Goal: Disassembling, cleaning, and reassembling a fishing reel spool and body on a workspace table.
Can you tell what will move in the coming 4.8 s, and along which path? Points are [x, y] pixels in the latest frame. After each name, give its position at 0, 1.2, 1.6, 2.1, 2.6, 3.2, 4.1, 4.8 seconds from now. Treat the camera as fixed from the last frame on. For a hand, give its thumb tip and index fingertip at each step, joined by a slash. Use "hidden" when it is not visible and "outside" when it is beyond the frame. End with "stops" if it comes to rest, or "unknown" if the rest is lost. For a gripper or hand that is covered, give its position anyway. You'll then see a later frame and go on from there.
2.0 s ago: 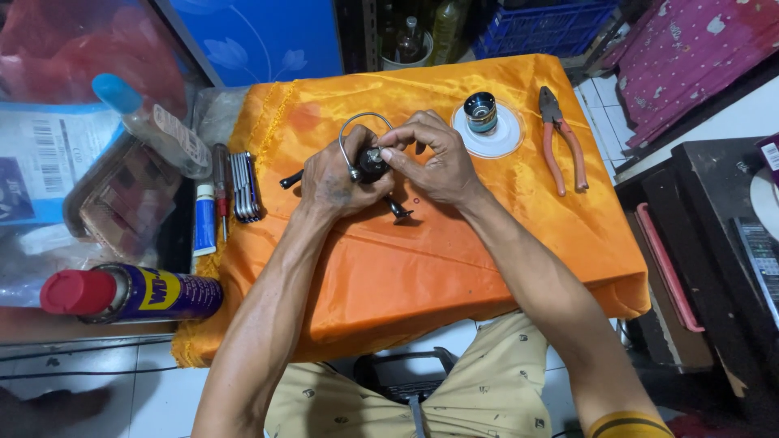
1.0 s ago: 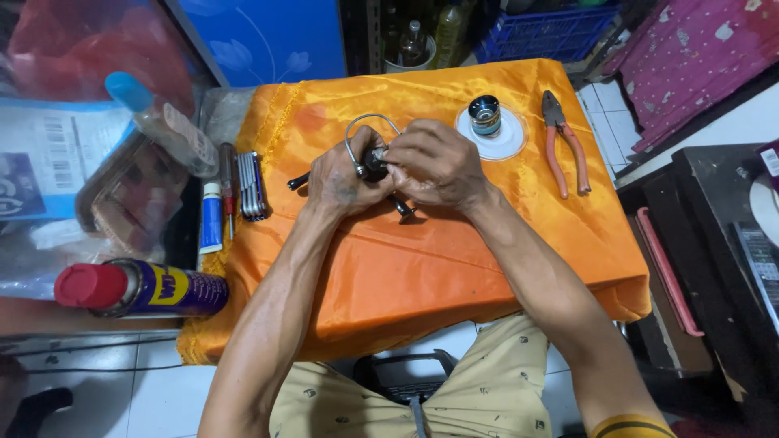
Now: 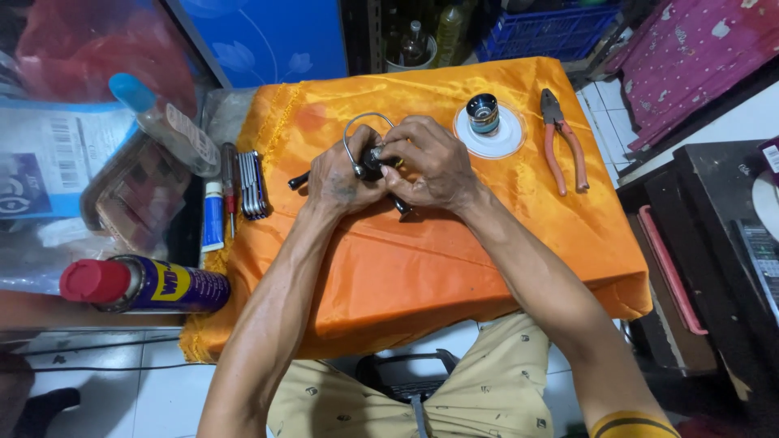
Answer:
black spinning reel body: [371, 163] [372, 163] [365, 163] [365, 161] [365, 161] [371, 154] [373, 152] [352, 144]
black and gold drag knob: hidden [397, 160] [397, 160] hidden hidden [415, 133] [393, 156] [407, 149]
tiny dark ring washer: [421, 199] [421, 199] [432, 185] hidden hidden hidden hidden hidden
left hand: [389, 176]/[375, 149] [389, 181]/[372, 154] [386, 177]/[368, 153] [385, 181]/[369, 148] [384, 184]/[372, 154] [386, 162]/[365, 131] [380, 169]/[364, 135] [378, 156]/[348, 121]
right hand: [382, 166]/[381, 156] [421, 179]/[419, 174] [434, 188]/[439, 188] [402, 165]/[403, 161] [400, 163]/[397, 154] [410, 150]/[414, 122] [392, 174]/[393, 148] [401, 159]/[400, 140]

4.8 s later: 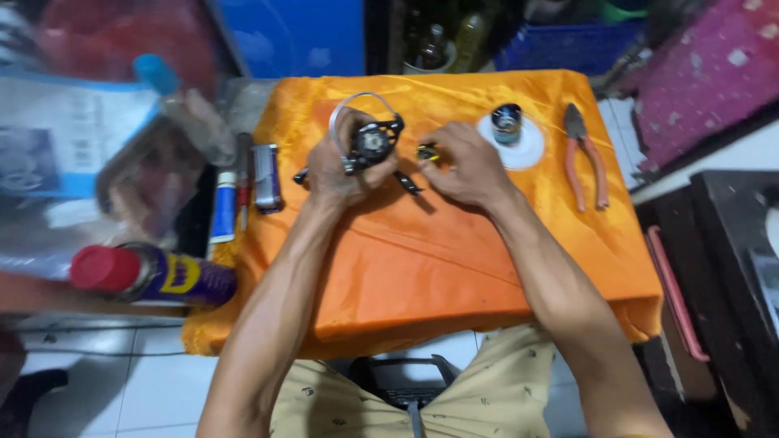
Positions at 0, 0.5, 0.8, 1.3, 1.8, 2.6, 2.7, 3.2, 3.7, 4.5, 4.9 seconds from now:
black spinning reel body: [372, 142] [385, 159] [386, 159] [386, 159] [397, 164] [382, 157] [382, 157] [390, 159] stops
black and gold drag knob: [428, 152] [420, 170] stops
black reel spool with blue line: [506, 123] [506, 123] [501, 115] [460, 121] [477, 115] [446, 150] stops
white plastic line spool: [511, 140] [511, 140] [511, 140] [511, 140] [511, 140] [511, 140] [511, 140] [505, 141] [260, 74] [271, 104] [271, 104]
left hand: [398, 157]/[371, 119] [400, 177]/[387, 148] [406, 178]/[388, 151] [404, 190]/[387, 138] [408, 187]/[404, 160] [393, 181]/[390, 150] [392, 181]/[389, 150] [401, 185]/[392, 148] [407, 186]/[399, 160] [399, 182]/[393, 154] [401, 182]/[395, 158]
right hand: [421, 162]/[422, 143] [473, 117]/[497, 80] [481, 125]/[505, 98] [429, 142]/[459, 95] [459, 126]/[473, 86] [446, 142]/[455, 107] [475, 119]/[494, 88] [494, 134]/[521, 106] [259, 74]/[288, 50] [454, 65]/[479, 19] [586, 154]/[591, 170]

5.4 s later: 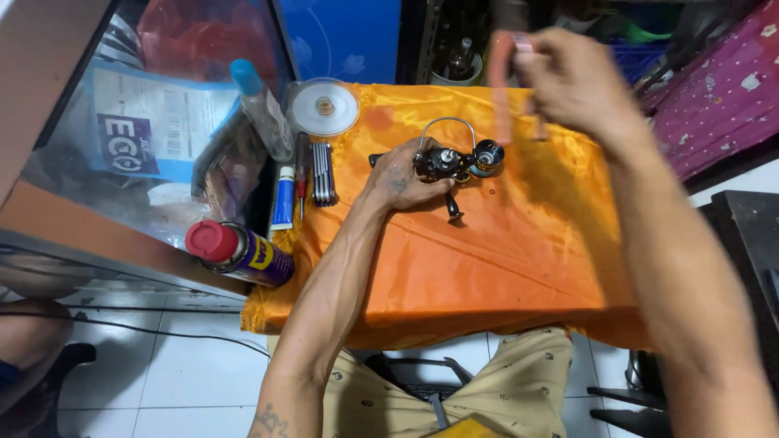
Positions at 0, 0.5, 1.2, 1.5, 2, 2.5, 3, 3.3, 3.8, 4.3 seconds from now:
black spinning reel body: [443, 163] [442, 159] [434, 158] [436, 157] [434, 156] [437, 154] [442, 156] [469, 164] stops
black and gold drag knob: [463, 176] [463, 176] [463, 176] [463, 176] [463, 176] [465, 168] [493, 177] [508, 178] stops
black reel spool with blue line: [487, 157] [487, 157] [487, 157] [487, 157] [518, 149] [554, 153] stops
orange-handled pliers: [514, 58] [314, 133] [300, 142] stops
left hand: [449, 183]/[440, 156] [459, 189]/[457, 156] [449, 193]/[447, 161] [442, 184]/[438, 152] [442, 180]/[440, 146] [444, 178]/[444, 139] [446, 179]/[448, 144] [471, 184]/[473, 143] [473, 194]/[466, 138] [430, 186]/[436, 134]
right hand: [516, 54]/[513, 61] [323, 144]/[332, 143] [312, 165]/[316, 155] [478, 136]/[475, 126] [503, 170]/[516, 131] [478, 200]/[468, 175] [500, 186]/[491, 176] [533, 187]/[526, 159] [537, 185]/[525, 170] [533, 186]/[521, 176]

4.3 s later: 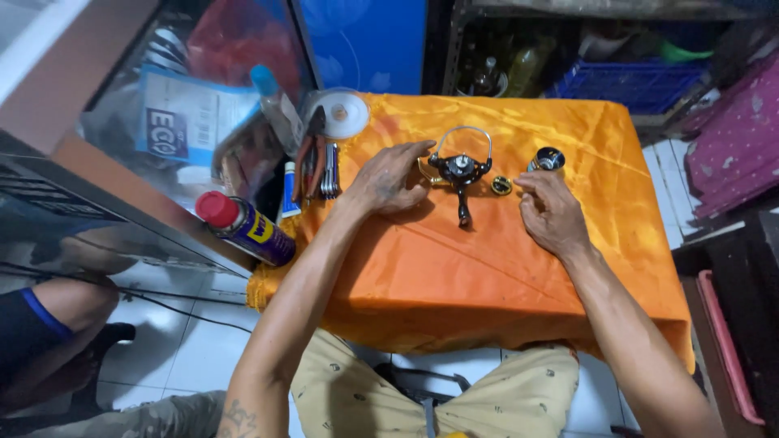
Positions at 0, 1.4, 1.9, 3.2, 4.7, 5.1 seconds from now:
left hand: [424, 188]/[432, 141] [415, 176]/[427, 155] [408, 182]/[419, 166] [406, 195]/[337, 122] [434, 201]/[383, 133] [439, 202]/[391, 136]
right hand: [525, 194]/[513, 183] [526, 194]/[517, 184] [527, 193]/[517, 183] [525, 213]/[596, 158] [432, 319]/[424, 312] [391, 366]/[389, 345]

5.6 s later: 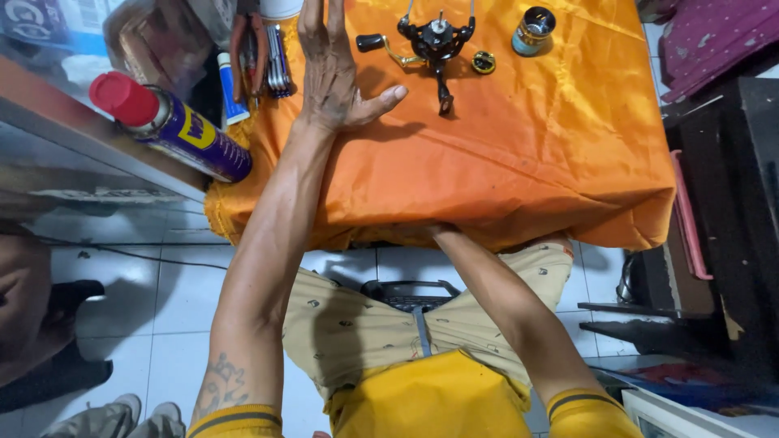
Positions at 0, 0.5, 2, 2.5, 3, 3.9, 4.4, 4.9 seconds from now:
left hand: [406, 88]/outside [407, 88]/outside [427, 103]/outside [432, 67]/outside [429, 59]/outside outside outside [401, 40]/outside
right hand: [374, 271]/[391, 265] [409, 245]/[426, 245] [448, 14]/outside [437, 22]/outside [434, 32]/outside [436, 31]/outside [448, 23]/outside [430, 31]/outside

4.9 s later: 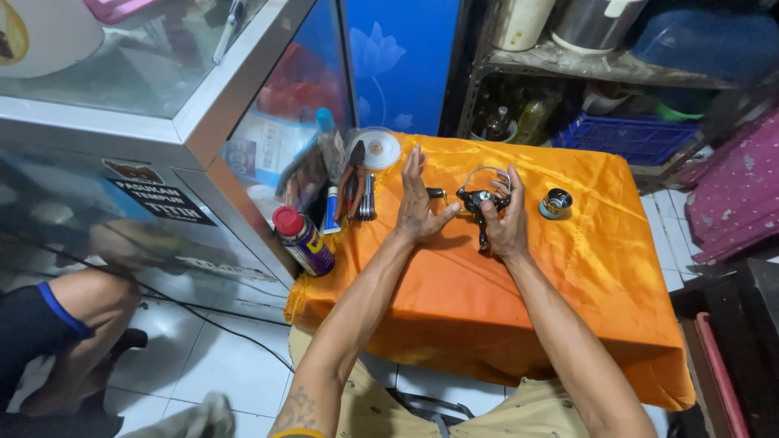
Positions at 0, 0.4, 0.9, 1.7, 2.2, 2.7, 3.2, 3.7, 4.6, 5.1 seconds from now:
left hand: [461, 206]/[417, 148] [458, 205]/[410, 148] [460, 207]/[408, 129] [473, 183]/[486, 147] [506, 231]/[506, 172] [487, 214]/[493, 192] [496, 219]/[495, 180] stops
right hand: [482, 203]/[513, 166] [492, 201]/[519, 167] [521, 201]/[565, 151] [520, 192]/[500, 163] [566, 184]/[557, 154] [546, 164]/[537, 164] [516, 205]/[514, 195] [548, 211]/[543, 205] [575, 227]/[572, 216] [563, 233]/[561, 220]

